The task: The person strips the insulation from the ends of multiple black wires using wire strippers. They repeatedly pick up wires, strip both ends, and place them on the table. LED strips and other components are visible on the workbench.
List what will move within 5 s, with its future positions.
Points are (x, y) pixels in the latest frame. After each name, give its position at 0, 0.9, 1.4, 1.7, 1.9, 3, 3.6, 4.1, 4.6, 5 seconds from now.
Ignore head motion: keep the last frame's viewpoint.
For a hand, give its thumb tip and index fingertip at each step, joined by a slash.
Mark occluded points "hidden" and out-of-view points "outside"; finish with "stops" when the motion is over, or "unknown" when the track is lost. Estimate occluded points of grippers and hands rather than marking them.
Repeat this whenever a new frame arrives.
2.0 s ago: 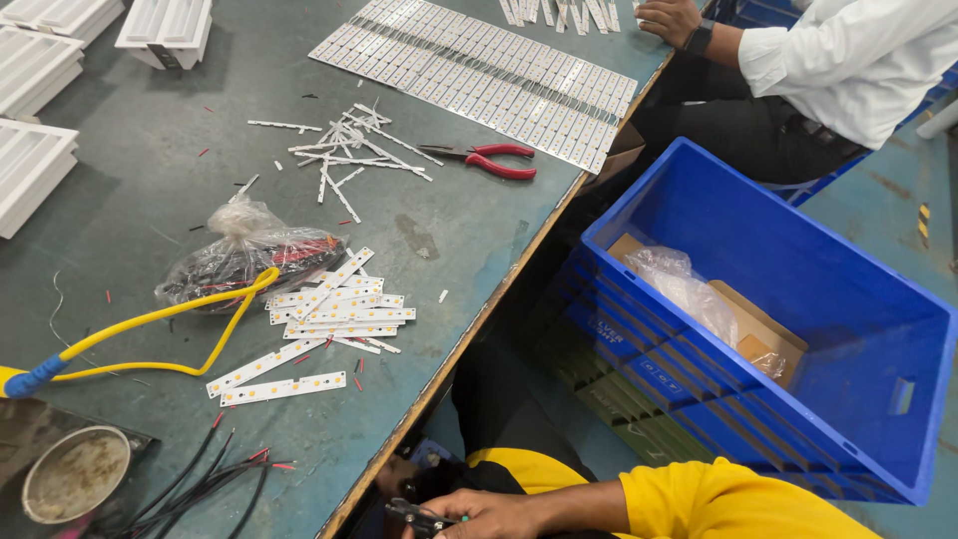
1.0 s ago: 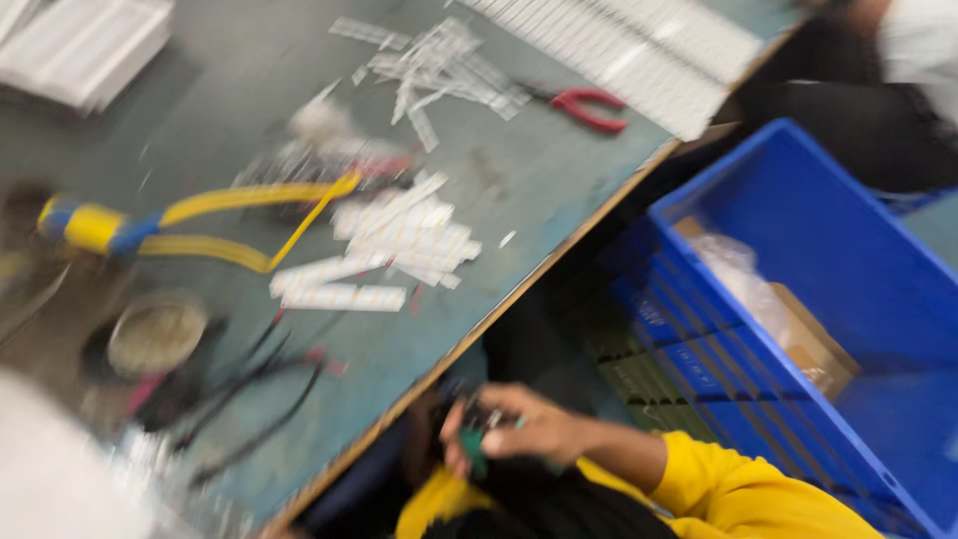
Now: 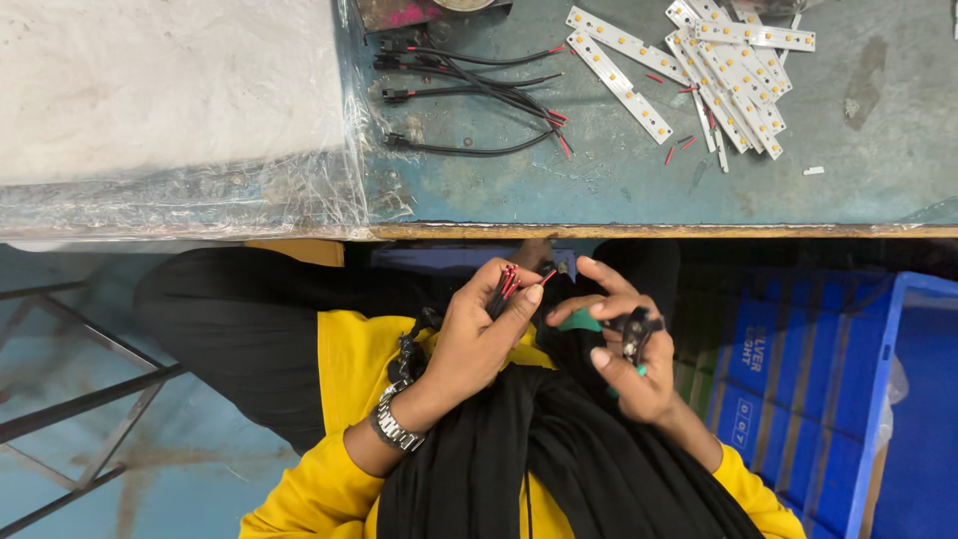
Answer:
green-handled wire strippers: (629, 329) (592, 343) (594, 338) (557, 311) (551, 313) (549, 314) (579, 342) (589, 325) (551, 331) (546, 322)
bundle of black wires with red tips: (504, 290) (508, 289) (477, 292) (486, 307) (496, 307) (493, 315) (510, 345) (483, 303) (501, 331) (481, 309)
left hand: (536, 293)/(537, 293) (538, 284)/(535, 280) (519, 278)/(519, 276) (530, 287)/(531, 286) (538, 284)/(535, 279) (532, 290)/(528, 289) (557, 315)/(558, 308) (522, 290)/(519, 287) (504, 313)/(518, 284) (516, 288)/(515, 289)
right hand: (595, 352)/(595, 310) (571, 357)/(561, 325) (570, 360)/(560, 320) (554, 348)/(534, 297) (543, 354)/(524, 298) (545, 333)/(543, 313) (567, 365)/(573, 337) (589, 384)/(561, 333) (564, 383)/(527, 334) (545, 369)/(518, 304)

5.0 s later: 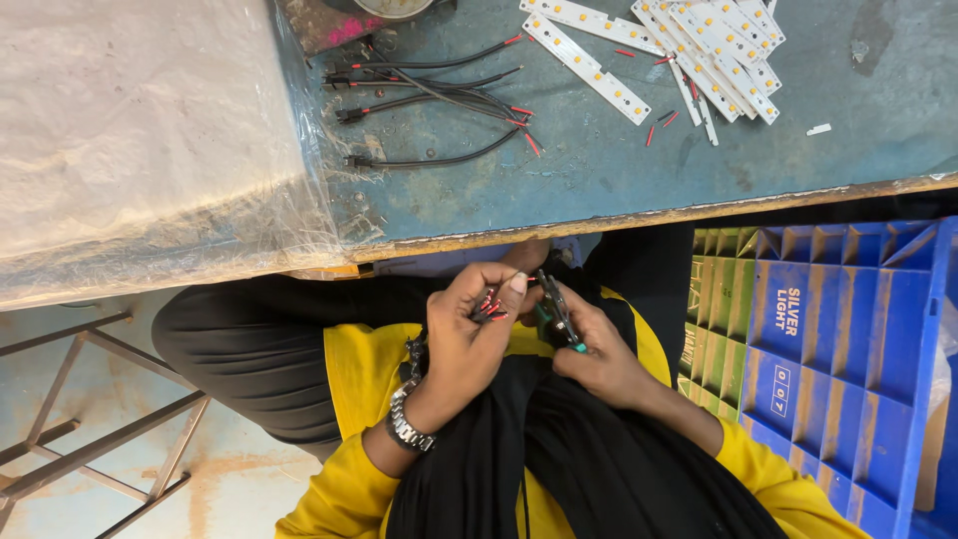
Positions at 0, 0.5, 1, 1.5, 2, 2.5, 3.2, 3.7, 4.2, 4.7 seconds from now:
green-handled wire strippers: (557, 311) (558, 313) (559, 322) (561, 324) (562, 321) (594, 343) (618, 302) (655, 297) (623, 322) (607, 338)
bundle of black wires with red tips: (486, 307) (500, 323) (514, 343) (519, 347) (520, 345) (534, 374) (474, 300) (500, 273) (507, 277) (509, 281)
left hand: (520, 283)/(520, 283) (529, 285)/(523, 274) (521, 333)/(520, 283) (505, 334)/(522, 291) (510, 332)/(523, 294) (533, 355)/(552, 313) (512, 295)/(511, 287) (517, 281)/(520, 283) (528, 277)/(529, 276) (536, 274)/(533, 274)
right hand: (561, 359)/(527, 295) (564, 359)/(532, 307) (566, 364)/(533, 329) (558, 356)/(542, 321) (557, 352)/(557, 328) (601, 358)/(595, 325) (629, 307)/(588, 252) (633, 330)/(603, 272) (598, 352)/(584, 305) (592, 365)/(571, 315)

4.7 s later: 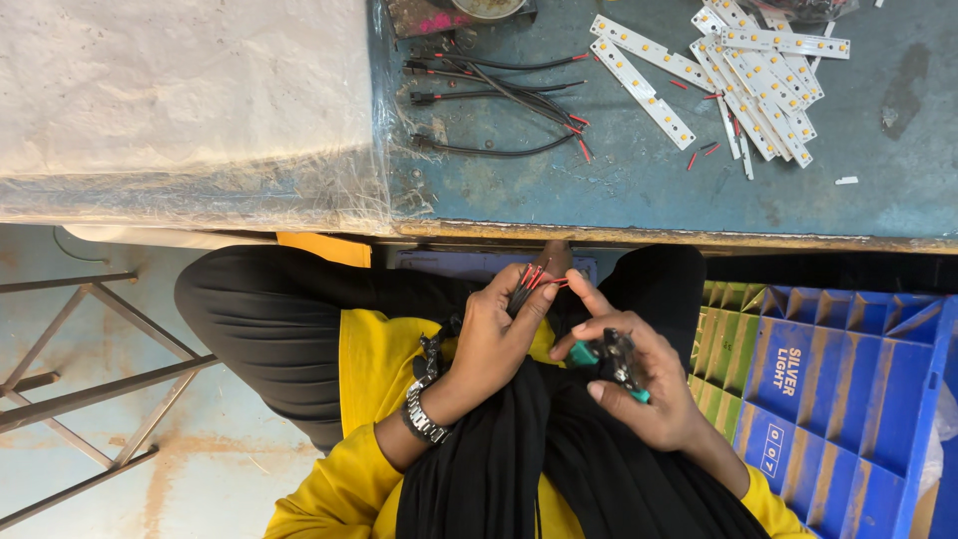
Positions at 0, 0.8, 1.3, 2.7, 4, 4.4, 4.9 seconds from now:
green-handled wire strippers: (612, 359) (643, 332) (568, 321) (566, 328) (603, 343) (578, 349) (580, 354)
bundle of black wires with red tips: (522, 292) (522, 291) (517, 310) (496, 307) (491, 310) (524, 355) (532, 370)
left hand: (550, 288)/(546, 289) (549, 280)/(544, 271) (549, 286)/(542, 272) (537, 302)/(541, 298) (528, 296)/(525, 295) (530, 337)/(538, 301) (520, 364)/(545, 309)
right hand: (594, 385)/(580, 331) (610, 372)/(592, 324) (557, 362)/(548, 297) (565, 360)/(557, 333) (605, 395)/(569, 339) (587, 399)/(547, 346) (575, 388)/(555, 344)

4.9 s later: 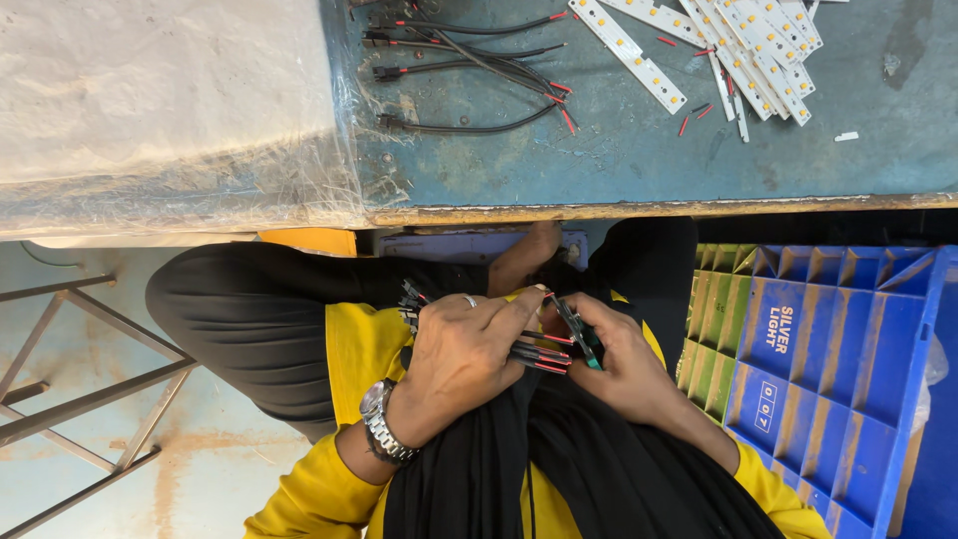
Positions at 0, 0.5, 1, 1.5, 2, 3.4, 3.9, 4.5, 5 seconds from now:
green-handled wire strippers: (576, 329) (577, 326) (587, 322) (671, 299) (685, 276) (580, 322) (572, 336) stops
bundle of black wires with red tips: (528, 350) (531, 346) (544, 340) (614, 337) (495, 251) (503, 324) (521, 317) (529, 328) (529, 326)
left hand: (516, 344)/(538, 289) (521, 340)/(540, 287) (531, 336)/(553, 283) (592, 323)/(625, 282) (531, 243)/(530, 232) (532, 307)/(525, 291) (539, 285)/(530, 276) (547, 289)/(542, 276) (539, 294)/(541, 278)
right hand: (573, 363)/(550, 321) (574, 356)/(564, 329) (578, 351)/(582, 335) (649, 332)/(655, 303) (697, 315)/(664, 252) (600, 345)/(572, 287) (578, 390)/(545, 329) (580, 386)/(549, 309) (583, 383)/(548, 325)

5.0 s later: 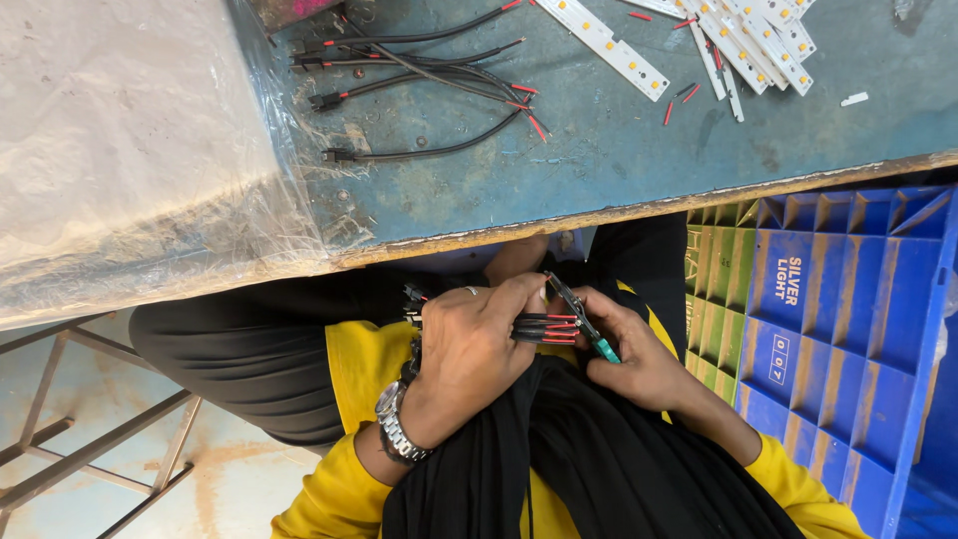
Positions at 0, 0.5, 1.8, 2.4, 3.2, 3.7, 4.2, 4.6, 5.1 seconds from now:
green-handled wire strippers: (582, 319) (576, 320) (715, 263) (674, 242) (636, 250) (629, 249) (604, 261) (639, 265) (638, 288)
bundle of black wires with red tips: (530, 328) (522, 330) (468, 286) (405, 201) (413, 22) outside outside (461, 264) (496, 264)
left hand: (537, 293)/(537, 278) (535, 295)/(532, 283) (511, 276)/(513, 273) (423, 203)/(408, 197) (416, 38)/(400, 8) outside outside (484, 254)/(473, 242) (541, 263)/(540, 260)
right hand: (592, 368)/(551, 314) (585, 360)/(556, 316) (691, 323)/(690, 242) (649, 291)/(651, 219) (616, 297)/(612, 230) (615, 296)/(602, 231) (608, 313)/(576, 253) (629, 312)/(602, 245) (621, 345)/(599, 268)

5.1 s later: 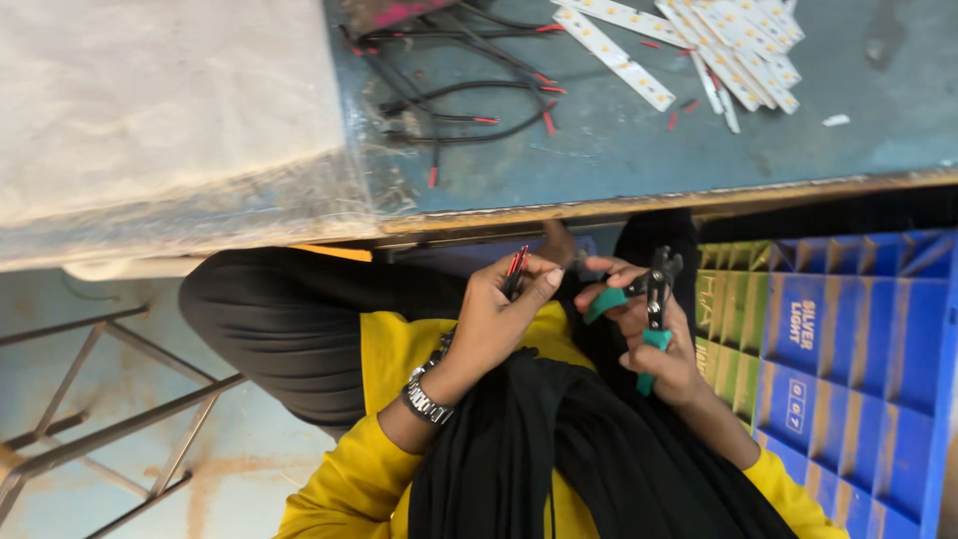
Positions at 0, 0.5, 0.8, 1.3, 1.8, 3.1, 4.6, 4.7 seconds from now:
green-handled wire strippers: (648, 304) (644, 327) (651, 325) (684, 268) (670, 279) (594, 313) (603, 327) (611, 332)
bundle of black wires with red tips: (512, 275) (538, 272) (539, 267) (570, 271) (601, 274) (530, 286) (532, 299) (537, 303)
left hand: (555, 276)/(555, 275) (571, 270)/(571, 273) (577, 271)/(574, 266) (597, 280)/(580, 279) (631, 284)/(614, 281) (572, 266)/(571, 265) (580, 290)/(584, 287) (577, 283)/(578, 277)
right hand: (630, 360)/(611, 283) (619, 378)/(609, 304) (625, 379)/(616, 297) (662, 325)/(658, 230) (702, 289)/(649, 258) (588, 374)/(573, 284) (589, 369)/(588, 323) (637, 341)/(644, 292)

